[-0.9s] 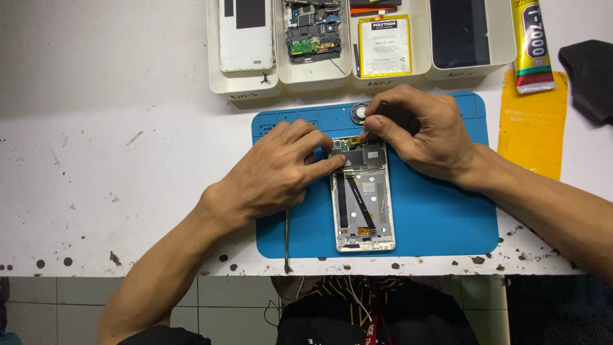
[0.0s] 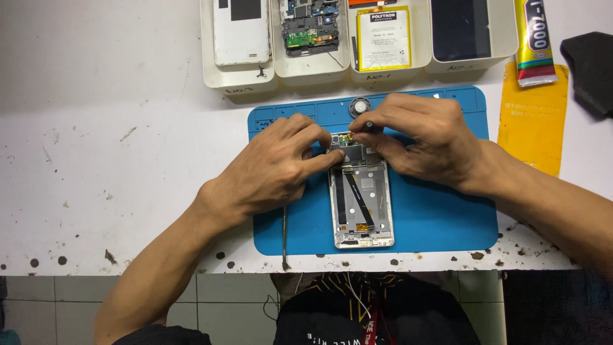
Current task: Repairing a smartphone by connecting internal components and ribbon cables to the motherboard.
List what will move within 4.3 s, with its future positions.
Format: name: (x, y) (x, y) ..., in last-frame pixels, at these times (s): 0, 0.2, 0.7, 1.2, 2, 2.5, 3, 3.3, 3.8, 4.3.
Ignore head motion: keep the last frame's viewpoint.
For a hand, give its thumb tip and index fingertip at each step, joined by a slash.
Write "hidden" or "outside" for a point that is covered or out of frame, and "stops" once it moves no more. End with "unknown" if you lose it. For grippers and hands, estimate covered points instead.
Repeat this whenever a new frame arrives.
left hand: (308, 147)/(338, 157) (308, 146)/(338, 157) (308, 148)/(338, 157) (310, 149)/(338, 158) (309, 149)/(337, 157) (311, 150)/(337, 159) (309, 150)/(336, 159) (309, 149)/(337, 158) (306, 157)/(339, 150) (304, 160)/(339, 151)
right hand: (355, 131)/(351, 129) (356, 130)/(350, 128) (360, 123)/(345, 116) (360, 124)/(347, 118) (352, 132)/(340, 122) (358, 126)/(343, 121) (353, 132)/(337, 121) (359, 123)/(339, 116) (359, 133)/(344, 116) (360, 138)/(344, 119)

